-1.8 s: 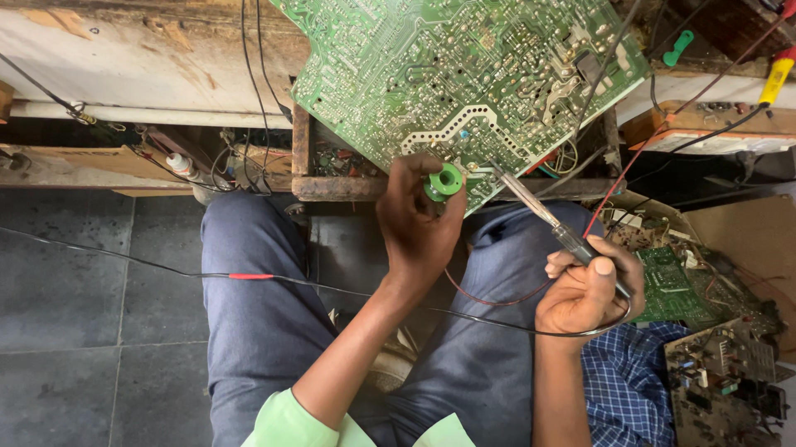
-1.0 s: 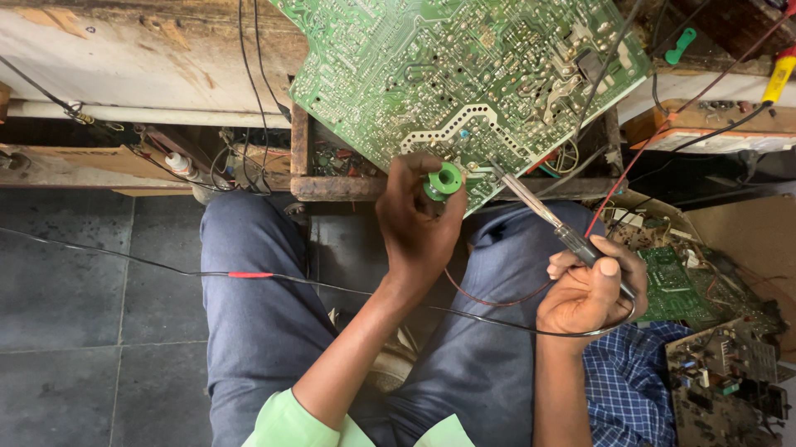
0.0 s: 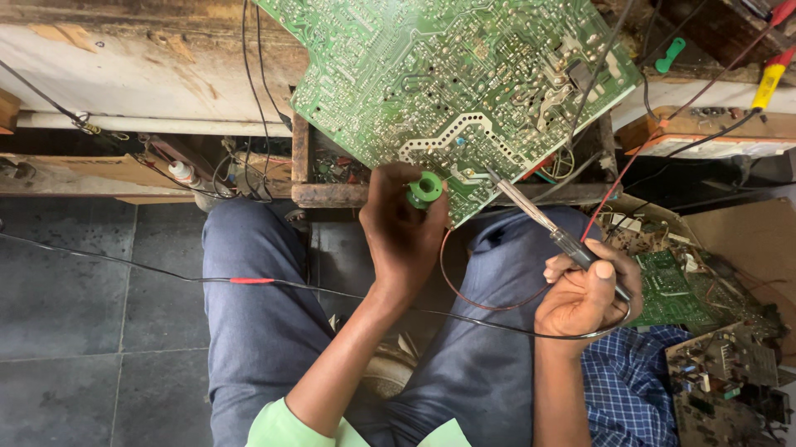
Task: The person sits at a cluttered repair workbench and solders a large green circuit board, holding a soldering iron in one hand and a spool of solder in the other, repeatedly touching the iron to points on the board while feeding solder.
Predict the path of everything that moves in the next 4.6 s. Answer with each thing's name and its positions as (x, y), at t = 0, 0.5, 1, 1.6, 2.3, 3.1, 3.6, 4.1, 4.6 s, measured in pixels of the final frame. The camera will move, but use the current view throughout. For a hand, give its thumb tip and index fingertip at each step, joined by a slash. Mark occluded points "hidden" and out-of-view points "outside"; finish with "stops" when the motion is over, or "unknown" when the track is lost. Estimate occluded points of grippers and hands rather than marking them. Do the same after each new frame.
black-handled soldering iron: (558, 235) (551, 233) (554, 233) (550, 229) (598, 205) (580, 153) (539, 111) (559, 134) (496, 214)
green solder spool: (424, 190) (417, 188) (413, 187) (412, 185) (355, 172) (345, 182) (352, 187) (351, 192) (363, 185)
left hand: (443, 189)/(419, 176) (436, 185)/(411, 173) (432, 185)/(407, 173) (429, 183)/(405, 170) (374, 170)/(347, 160) (364, 180)/(337, 171) (370, 185)/(346, 177) (372, 188)/(350, 177) (377, 185)/(357, 174)
right hand: (606, 264)/(590, 248) (598, 261)/(583, 244) (600, 262)/(585, 246) (595, 257)/(580, 242) (621, 268)/(614, 249) (563, 176)/(589, 159) (539, 126)/(551, 112) (565, 163)/(578, 142) (546, 232)/(521, 224)

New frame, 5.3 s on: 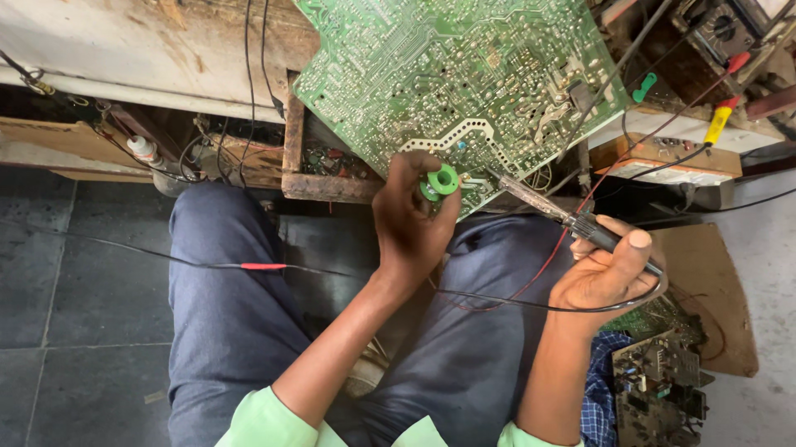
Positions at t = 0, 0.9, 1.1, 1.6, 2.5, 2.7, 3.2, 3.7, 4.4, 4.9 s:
black-handled soldering iron: (577, 225) (591, 184) (593, 181) (595, 176) (593, 174) (593, 177) (601, 166) (602, 171) (601, 174) (606, 165)
green solder spool: (440, 183) (435, 168) (436, 167) (434, 165) (432, 162) (432, 162) (434, 162) (436, 161) stops
left hand: (456, 186)/(435, 171) (452, 169)/(430, 152) (452, 167)/(431, 151) (451, 165)/(429, 149) (449, 165)/(428, 146) (450, 165)/(428, 144) (452, 165)/(430, 146) (454, 162)/(432, 145) (457, 162)/(435, 143) (460, 160)/(438, 142)
right hand: (644, 238)/(603, 229) (660, 193)/(634, 183) (660, 188)/(634, 180) (660, 184)/(637, 174) (648, 183)/(635, 169) (648, 187)/(635, 173) (671, 162)/(642, 171) (667, 176)/(646, 170) (656, 184)/(644, 168) (679, 171)/(648, 164)

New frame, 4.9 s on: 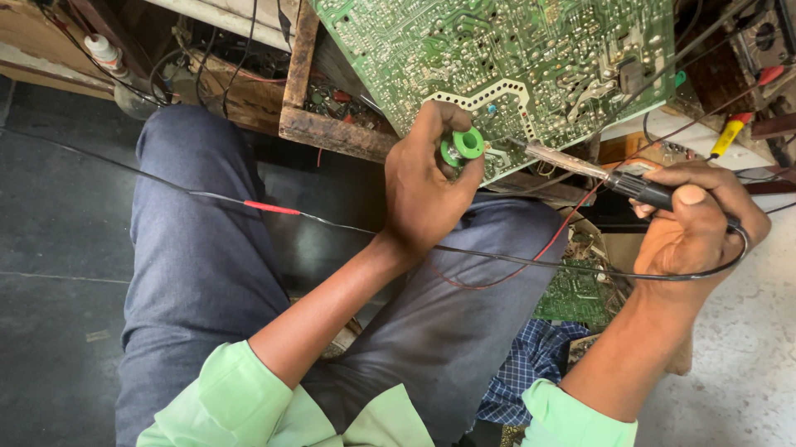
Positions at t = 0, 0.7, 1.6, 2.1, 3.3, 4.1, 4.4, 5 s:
black-handled soldering iron: (617, 180) (620, 183) (617, 182) (616, 181) (618, 182) (539, 246) (532, 249) (530, 238)
green solder spool: (463, 145) (456, 143) (461, 146) (466, 144) (460, 142) (422, 175) stops
left hand: (481, 151)/(463, 128) (474, 148)/(455, 127) (477, 150)/(459, 127) (482, 151)/(467, 124) (477, 146)/(461, 123) (440, 180)/(419, 162) stops
right hand: (686, 199)/(657, 185) (687, 204)/(660, 190) (687, 206)/(660, 190) (687, 205)/(660, 192) (688, 204)/(662, 188) (580, 286)/(559, 266) (571, 283)/(546, 262) (570, 272)/(543, 252)

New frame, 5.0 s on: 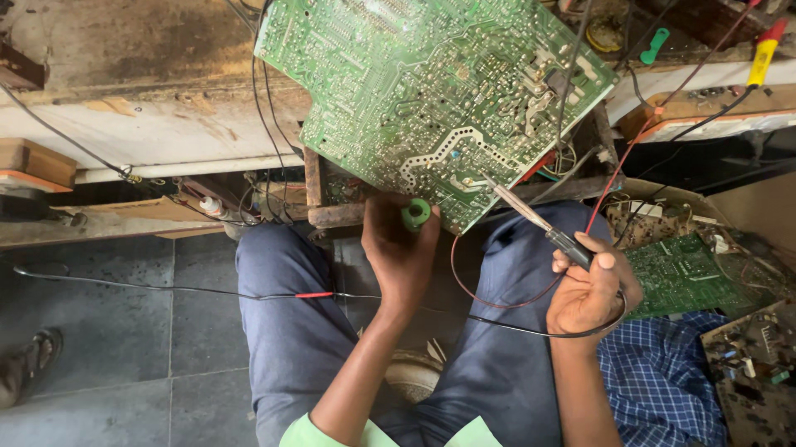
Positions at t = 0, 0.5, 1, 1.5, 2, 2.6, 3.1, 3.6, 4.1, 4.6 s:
black-handled soldering iron: (553, 233) (559, 232) (562, 231) (560, 239) (583, 233) (577, 231) (574, 233) stops
right hand: (609, 258)/(575, 244) (613, 255)/(580, 240) (620, 256)/(586, 243) (617, 261)/(584, 247) (631, 272)/(599, 249) (626, 265)/(595, 245) (625, 268)/(592, 248) stops

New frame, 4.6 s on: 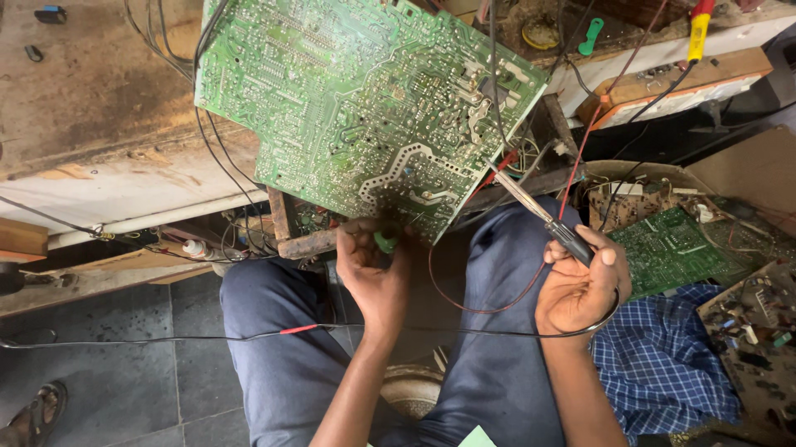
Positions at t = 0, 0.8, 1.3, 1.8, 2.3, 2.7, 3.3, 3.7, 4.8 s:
black-handled soldering iron: (553, 226) (532, 222) (529, 221) (525, 222) (526, 221) (525, 221) (525, 218) (527, 217) (531, 230)
right hand: (614, 255)/(578, 236) (563, 260)/(552, 224) (551, 253)/(544, 222) (536, 256)/(543, 225) (542, 253)/(542, 222) (543, 253)/(542, 222) (543, 252)/(543, 221) (548, 253)/(545, 221) (566, 260)/(552, 230)

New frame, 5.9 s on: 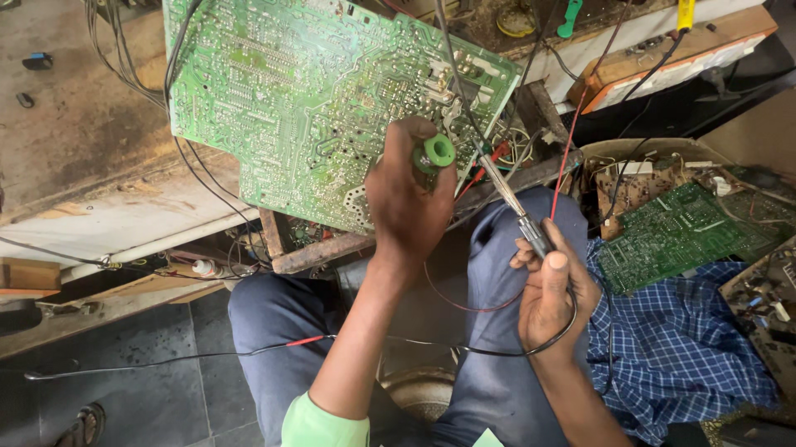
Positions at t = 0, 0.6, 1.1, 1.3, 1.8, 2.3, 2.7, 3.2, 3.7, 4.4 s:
black-handled soldering iron: (526, 222) (526, 224) (526, 226) (527, 226) (530, 226) (536, 231) (522, 236) (512, 238) (503, 236) (443, 221)
green solder spool: (434, 153) (433, 153) (436, 154) (437, 154) (394, 216) (363, 254) (358, 257) (351, 259) (345, 247) (336, 186)
left hand: (447, 155)/(429, 132) (448, 153)/(427, 133) (451, 154)/(430, 133) (452, 152)/(429, 132) (414, 210)/(382, 199) (386, 244)/(356, 233) (375, 252)/(345, 243) (366, 253)/(341, 247) (359, 257)/(337, 243) (351, 194)/(323, 188)
right hand: (558, 260)/(548, 222) (556, 261)/(547, 224) (554, 262)/(548, 224) (555, 263)/(548, 224) (559, 264)/(552, 225) (574, 267)/(558, 229) (559, 274)/(537, 239) (546, 273)/(535, 234) (536, 273)/(528, 233) (463, 249)/(469, 221)

